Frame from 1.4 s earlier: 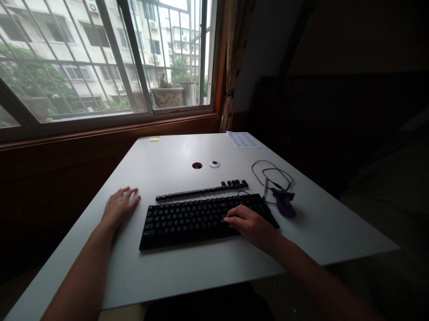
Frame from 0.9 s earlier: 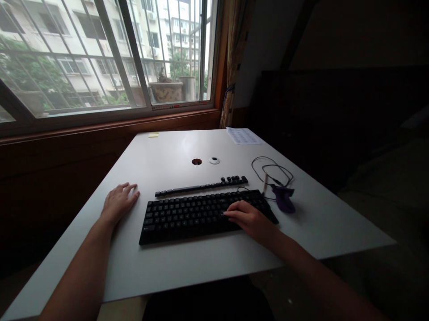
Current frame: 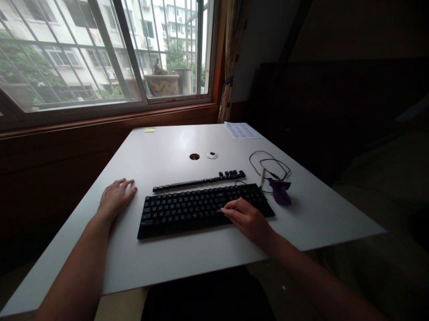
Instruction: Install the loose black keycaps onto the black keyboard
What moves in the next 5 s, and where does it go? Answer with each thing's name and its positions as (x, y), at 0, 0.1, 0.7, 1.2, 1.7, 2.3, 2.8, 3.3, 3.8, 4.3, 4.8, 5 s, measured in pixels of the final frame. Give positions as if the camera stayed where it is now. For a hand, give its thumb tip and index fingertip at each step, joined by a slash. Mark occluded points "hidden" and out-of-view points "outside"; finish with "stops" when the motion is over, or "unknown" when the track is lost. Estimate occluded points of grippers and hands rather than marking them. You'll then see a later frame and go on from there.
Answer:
black keycap: (221, 174) (221, 174) (221, 174) (221, 174) (221, 174) (221, 174) (221, 174) (221, 174) (221, 174) (221, 174) (222, 175) (234, 194)
right hand: (228, 214)/(221, 212) (227, 215)/(221, 212) (228, 226)/(216, 214) (230, 226)/(218, 214) (230, 228)/(217, 214) (230, 228)/(220, 214) (231, 234)/(222, 218) (239, 204)/(230, 196) (226, 173)/(221, 171) (223, 170)/(219, 167) (223, 178)/(222, 176) (235, 196)/(233, 194)

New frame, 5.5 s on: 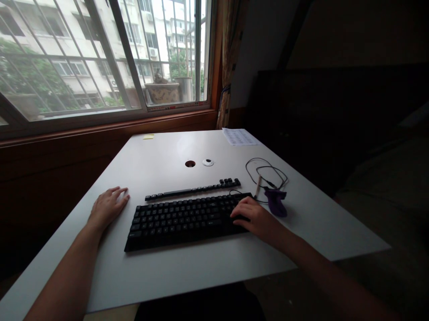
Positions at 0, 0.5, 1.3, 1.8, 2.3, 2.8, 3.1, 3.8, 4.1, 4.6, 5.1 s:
right hand: (234, 220)/(231, 219) (238, 227)/(228, 220) (243, 231)/(230, 221) (243, 234)/(232, 222) (245, 234)/(234, 227) (244, 234)/(235, 227) (245, 233)/(234, 224) (249, 229)/(238, 221) (264, 215)/(258, 206) (271, 212)/(265, 206) (261, 206)/(256, 203)

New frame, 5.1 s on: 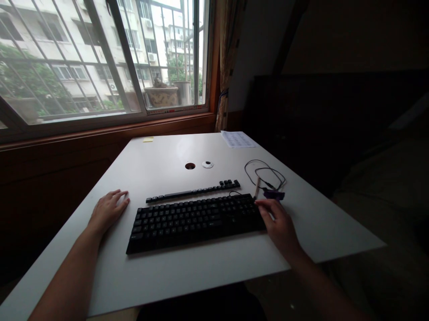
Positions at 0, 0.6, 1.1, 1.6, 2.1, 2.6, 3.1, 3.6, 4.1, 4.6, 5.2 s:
black keycap: (222, 183) (222, 183) (222, 183) (219, 181) (217, 181) (229, 192) (247, 218) (248, 217) (248, 217) (248, 219) hidden
right hand: (260, 206)/(256, 203) (227, 183)/(221, 181) (226, 180)/(220, 178) (222, 181)/(218, 179) (218, 181)/(216, 180) (233, 194)/(230, 194) (250, 220)/(246, 218) (250, 220)/(249, 221) (251, 220)/(248, 221) stops

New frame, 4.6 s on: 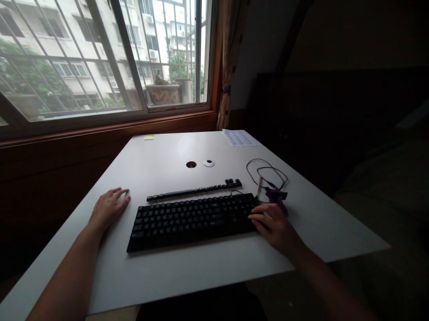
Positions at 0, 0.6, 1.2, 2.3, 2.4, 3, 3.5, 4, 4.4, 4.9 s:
right hand: (255, 221)/(249, 217) (254, 223)/(248, 219) (253, 222)/(248, 220) (256, 223)/(247, 218) (256, 223)/(247, 218) (256, 222)/(247, 218) (255, 222)/(248, 218) (249, 197)/(242, 190) (234, 180)/(227, 176) (231, 180)/(224, 177)

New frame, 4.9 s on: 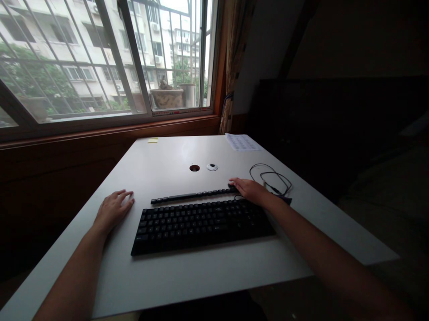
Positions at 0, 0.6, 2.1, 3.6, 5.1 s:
black keycap: (234, 185) (233, 185) (257, 218) (258, 223) hidden
right hand: (234, 185)/(228, 182) (234, 185)/(227, 182) (261, 218)/(256, 214) (265, 228)/(252, 222) (259, 219)/(259, 206)

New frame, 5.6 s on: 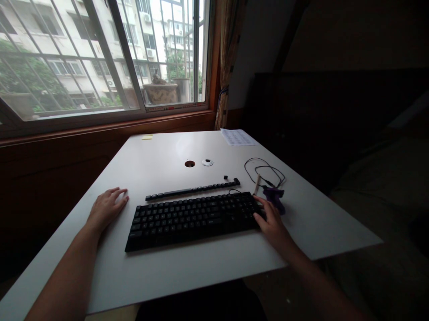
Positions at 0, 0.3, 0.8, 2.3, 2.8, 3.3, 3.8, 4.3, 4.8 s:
right hand: (255, 212)/(255, 198) (256, 212)/(255, 198) (256, 211)/(256, 198) (256, 219)/(248, 213) (253, 224)/(243, 218) (254, 224)/(243, 218) (252, 224)/(243, 218) (252, 224)/(243, 218) (251, 223)/(243, 214)

